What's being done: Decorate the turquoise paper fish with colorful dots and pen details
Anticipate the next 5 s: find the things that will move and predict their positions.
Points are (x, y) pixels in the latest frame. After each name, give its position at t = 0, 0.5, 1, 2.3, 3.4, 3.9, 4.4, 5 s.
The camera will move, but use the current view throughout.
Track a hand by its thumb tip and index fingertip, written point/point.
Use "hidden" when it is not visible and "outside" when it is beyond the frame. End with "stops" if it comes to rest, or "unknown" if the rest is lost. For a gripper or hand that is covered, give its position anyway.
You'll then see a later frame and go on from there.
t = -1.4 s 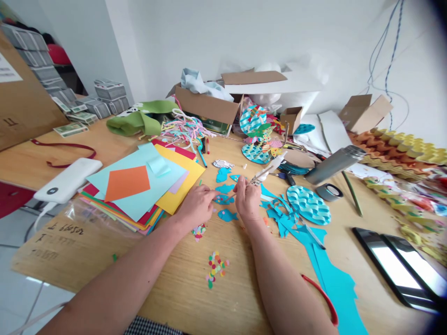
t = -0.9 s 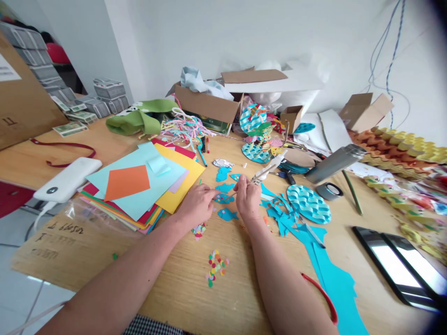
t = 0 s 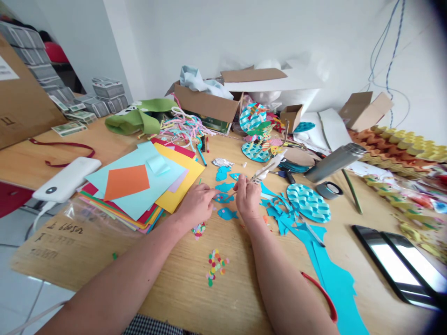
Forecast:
thin wooden stick: (246, 182) (246, 182) (246, 181) (247, 181) (255, 180) (275, 207) (277, 226) (264, 229)
right hand: (242, 174)/(236, 191) (240, 173)/(233, 191) (237, 174)/(231, 190) (237, 173)/(232, 190) (252, 167)/(239, 186) (249, 196)/(239, 225) (251, 219)/(246, 247) (237, 227)/(238, 252)

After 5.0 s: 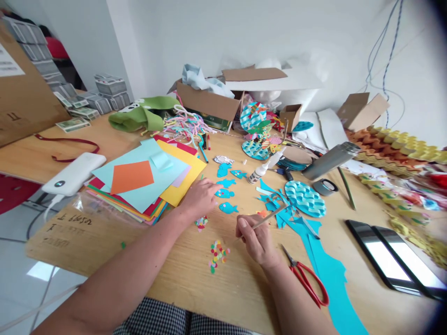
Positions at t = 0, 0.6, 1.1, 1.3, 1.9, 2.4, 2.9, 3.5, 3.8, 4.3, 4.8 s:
thin wooden stick: (264, 220) (264, 220) (259, 225) (257, 228) (256, 228) (262, 223) (263, 224) (257, 175) (250, 179) stops
left hand: (212, 195)/(224, 188) (210, 193)/(223, 186) (210, 193)/(223, 186) (210, 193)/(223, 186) (211, 194)/(223, 187) (211, 193)/(223, 188) (211, 194)/(223, 188) (209, 195)/(219, 193) (209, 196)/(218, 196) stops
right hand: (239, 218)/(239, 241) (240, 220)/(241, 243) (236, 222)/(234, 242) (236, 222)/(233, 242) (236, 222)/(232, 242) (242, 217)/(237, 238) (242, 217)/(236, 237) (253, 163)/(241, 182) (248, 167)/(238, 183) stops

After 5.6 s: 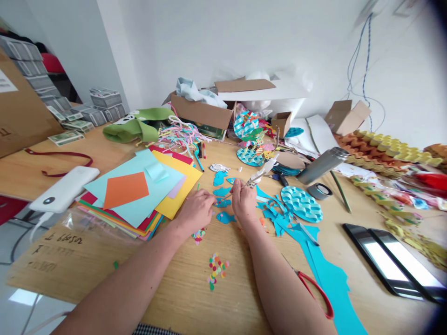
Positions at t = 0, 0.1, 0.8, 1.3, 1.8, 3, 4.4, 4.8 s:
thin wooden stick: (244, 186) (245, 186) (246, 186) (262, 182) (279, 222) (253, 231) (266, 237) (260, 239)
left hand: (206, 207)/(216, 205) (206, 207)/(217, 204) (206, 208)/(220, 198) (204, 205)/(217, 195) (205, 204)/(217, 193) stops
right hand: (236, 179)/(231, 194) (232, 180)/(229, 194) (238, 178)/(232, 194) (256, 172)/(242, 189) (253, 211)/(243, 235) (233, 234)/(237, 257) (240, 235)/(238, 262) (236, 241)/(236, 269)

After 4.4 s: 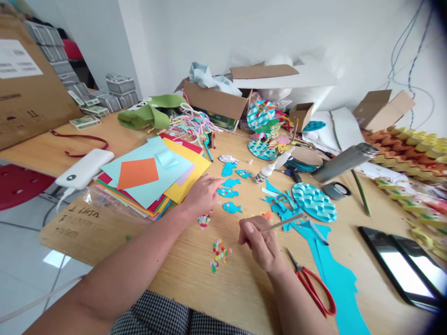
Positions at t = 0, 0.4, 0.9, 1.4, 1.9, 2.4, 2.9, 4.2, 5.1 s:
thin wooden stick: (272, 227) (266, 228) (249, 232) (290, 222) (279, 206) (271, 253) (270, 250) (261, 179) (257, 180)
right hand: (245, 223)/(241, 248) (241, 227)/(239, 255) (227, 232)/(231, 257) (265, 212)/(247, 234) (266, 192)/(247, 208) (248, 241)/(238, 263) (247, 239)/(237, 261) (253, 170)/(241, 189) (253, 172)/(241, 188)

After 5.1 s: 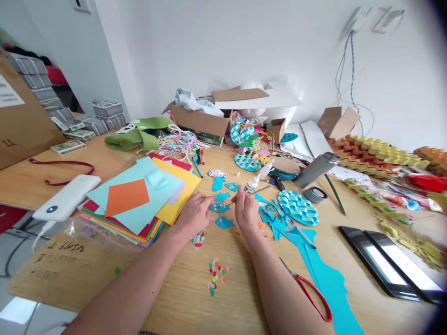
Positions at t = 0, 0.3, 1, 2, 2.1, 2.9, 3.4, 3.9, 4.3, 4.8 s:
thin wooden stick: (244, 194) (243, 193) (244, 194) (242, 194) (242, 194) (257, 199) (234, 204) (230, 206) (230, 205) (234, 201)
turquoise paper fish with dots: (219, 207) (219, 207) (219, 207) (219, 207) (219, 207) (219, 207) (219, 207) (219, 207) (219, 207) (217, 199)
left hand: (204, 207)/(218, 199) (204, 209)/(218, 200) (205, 211)/(217, 201) (210, 213)/(219, 207) (209, 213)/(219, 207) (212, 209)/(215, 201) (210, 209)/(217, 202) (210, 210)/(216, 204) (210, 209)/(217, 202) (207, 195)/(210, 188)
right hand: (240, 187)/(231, 203) (238, 187)/(229, 203) (236, 187)/(228, 204) (235, 185)/(229, 203) (236, 185)/(230, 203) (245, 187)/(237, 194) (231, 193)/(227, 195) (232, 206)/(227, 203) (229, 202)/(225, 199) (225, 195)/(225, 191)

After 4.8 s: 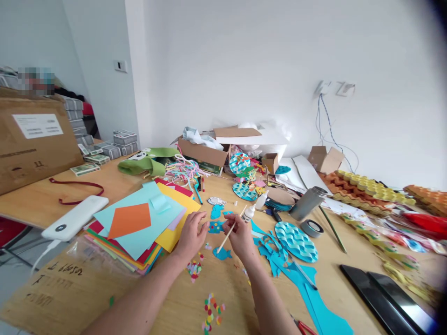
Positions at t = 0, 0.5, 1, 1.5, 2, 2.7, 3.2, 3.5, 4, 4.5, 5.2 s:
thin wooden stick: (231, 230) (243, 236) (236, 240) (234, 241) (231, 243) (233, 241) stops
left hand: (207, 221)/(209, 215) (212, 223)/(209, 230) (217, 228)/(213, 235) (218, 234)/(214, 240) (217, 229)/(214, 237) (216, 230)/(213, 237) (218, 233)/(213, 241) stops
right hand: (223, 223)/(223, 219) (230, 226)/(231, 223) (225, 231)/(228, 225) (224, 232)/(225, 227) (218, 234)/(221, 225) (223, 233)/(225, 225) stops

